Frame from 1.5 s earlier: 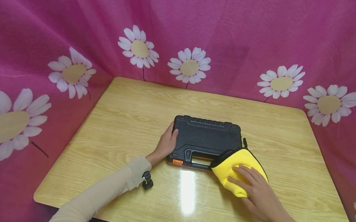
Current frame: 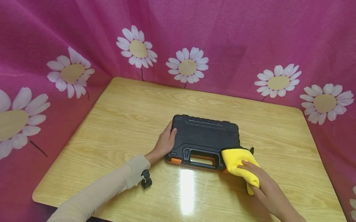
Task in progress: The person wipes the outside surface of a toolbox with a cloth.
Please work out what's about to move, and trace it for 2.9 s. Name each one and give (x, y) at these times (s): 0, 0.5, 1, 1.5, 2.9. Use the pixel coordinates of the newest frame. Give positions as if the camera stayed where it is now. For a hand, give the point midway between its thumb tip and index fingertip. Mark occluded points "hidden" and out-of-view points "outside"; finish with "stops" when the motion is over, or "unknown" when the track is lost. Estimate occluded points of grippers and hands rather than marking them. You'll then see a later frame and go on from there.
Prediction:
yellow cloth with black trim: (243, 166) (253, 164) (266, 155) (279, 153) (273, 159)
right hand: (243, 171) (255, 158) (272, 150) (284, 147) (264, 154)

